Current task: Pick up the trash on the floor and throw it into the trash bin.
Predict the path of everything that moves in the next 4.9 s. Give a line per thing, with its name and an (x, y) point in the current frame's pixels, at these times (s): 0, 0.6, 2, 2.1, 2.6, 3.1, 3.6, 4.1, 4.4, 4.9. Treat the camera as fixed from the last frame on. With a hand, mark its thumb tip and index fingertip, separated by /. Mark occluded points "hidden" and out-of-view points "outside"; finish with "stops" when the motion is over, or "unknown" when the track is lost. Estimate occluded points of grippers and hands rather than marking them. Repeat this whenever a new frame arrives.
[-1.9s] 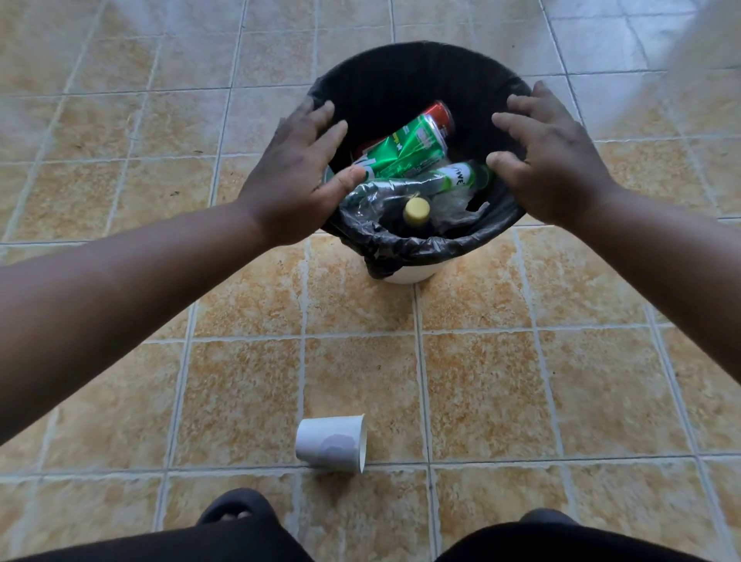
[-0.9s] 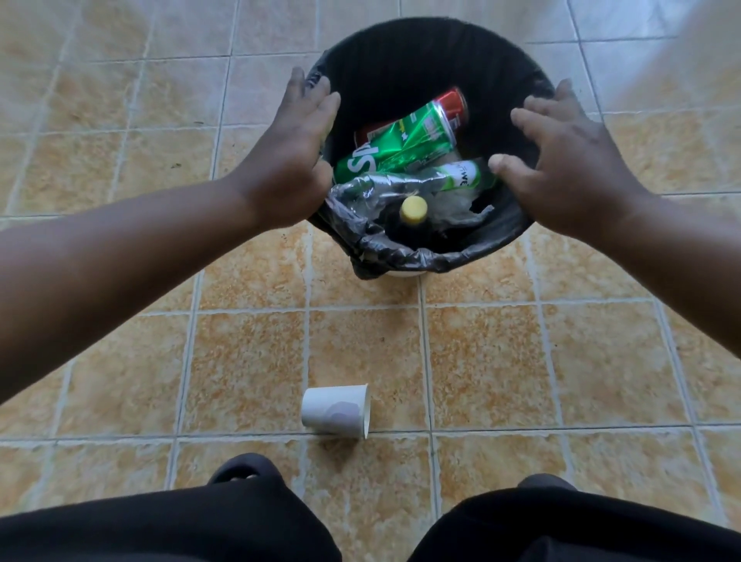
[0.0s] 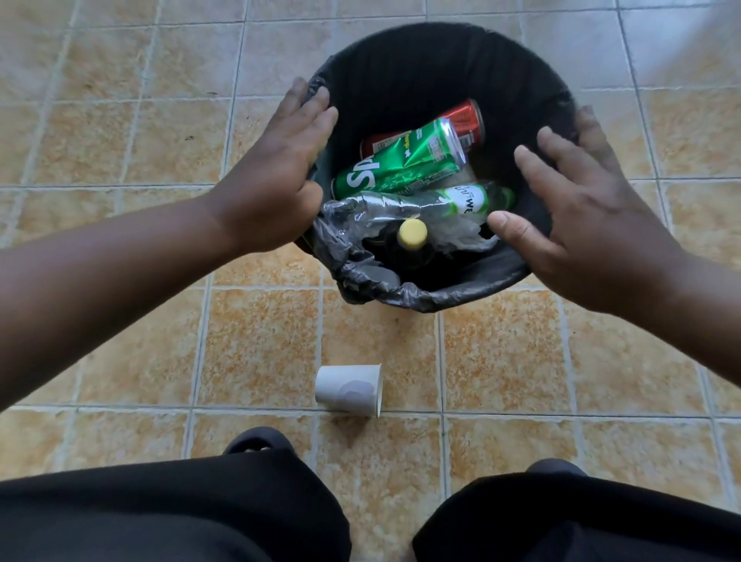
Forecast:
trash bin with black liner: (438, 166) (432, 195) (424, 196) (424, 196) (424, 196) (424, 196) (424, 196) (424, 196) (427, 196) (430, 189)
white paper cup: (350, 389) (350, 389) (355, 387) (354, 388) (479, 472) (425, 169) (378, 137) (374, 132) (374, 132) (378, 124)
left hand: (300, 178)/(323, 100) (328, 221)/(317, 144) (331, 381)/(387, 384) (329, 380)/(387, 385) (408, 441)/(547, 493) (394, 205)/(420, 115) (354, 180)/(350, 114) (325, 145)/(311, 74) (295, 156)/(293, 122) (296, 155)/(293, 142)
right hand: (496, 214)/(527, 144) (504, 238)/(529, 169) (506, 237)/(528, 168) (508, 237)/(529, 168) (504, 237)/(523, 169) (507, 238)/(523, 172) (506, 239)/(524, 175) (551, 165)/(564, 114) (573, 165)/(573, 147) (571, 167)/(577, 160)

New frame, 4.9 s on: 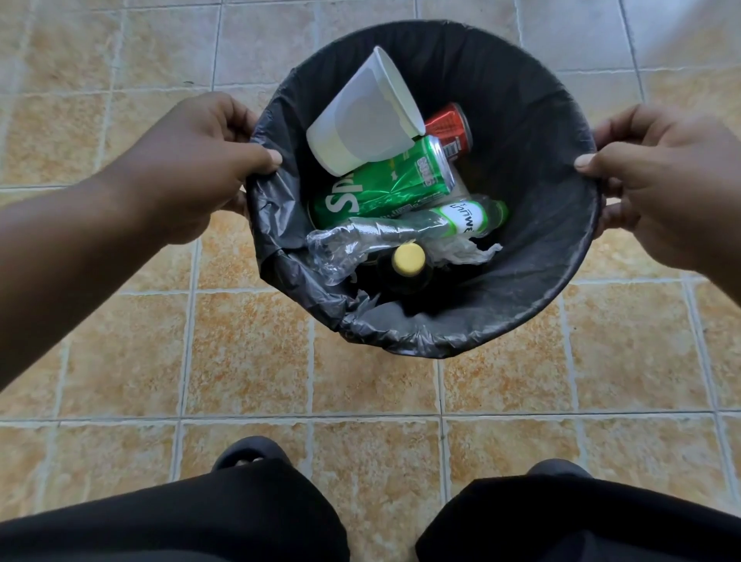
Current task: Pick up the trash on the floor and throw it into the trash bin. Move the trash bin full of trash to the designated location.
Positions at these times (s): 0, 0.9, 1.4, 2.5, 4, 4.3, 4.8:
trash bin with black liner: (424, 188) outside hidden hidden hidden hidden hidden
white paper cup: (365, 116) outside hidden hidden hidden hidden hidden
left hand: (276, 152)/(271, 138) (34, 60)/outside unknown
right hand: (576, 159)/(582, 151) outside unknown

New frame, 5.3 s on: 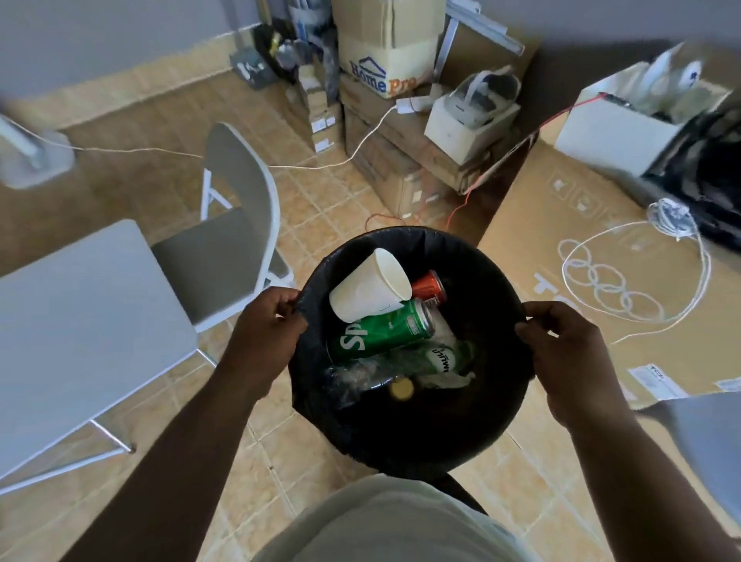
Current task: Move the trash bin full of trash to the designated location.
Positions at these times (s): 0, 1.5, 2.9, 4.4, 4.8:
trash bin with black liner: (411, 351) (324, 46) outside (26, 3) outside
white paper cup: (369, 287) (291, 20) outside outside outside
left hand: (302, 315)/(314, 303) (255, 46)/(258, 35) outside (13, 20)/outside outside
right hand: (521, 326)/(514, 312) (380, 17)/(374, 13) outside outside outside

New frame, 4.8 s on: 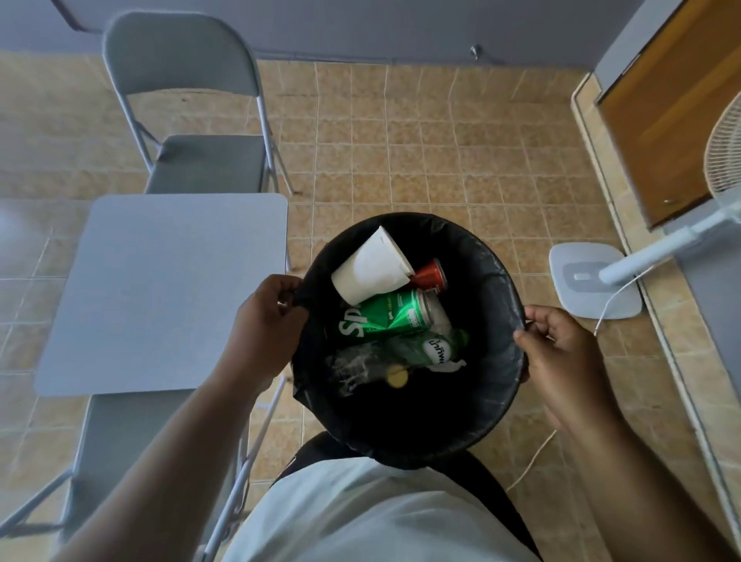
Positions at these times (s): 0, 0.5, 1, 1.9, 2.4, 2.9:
trash bin with black liner: (409, 340) (396, 276) (390, 264) (334, 316) (324, 323) (323, 325)
white paper cup: (372, 269) (346, 227) (344, 245) (313, 310) (304, 318) (302, 321)
left hand: (299, 316)/(310, 291) (295, 285)/(298, 261) (327, 301)/(322, 282) (302, 347)/(299, 336) (291, 355)/(289, 342) (289, 356)/(286, 344)
right hand: (514, 328)/(513, 308) (477, 247)/(472, 229) (441, 232)/(435, 223) (369, 298)/(363, 294) (358, 305)/(351, 300) (357, 305)/(351, 301)

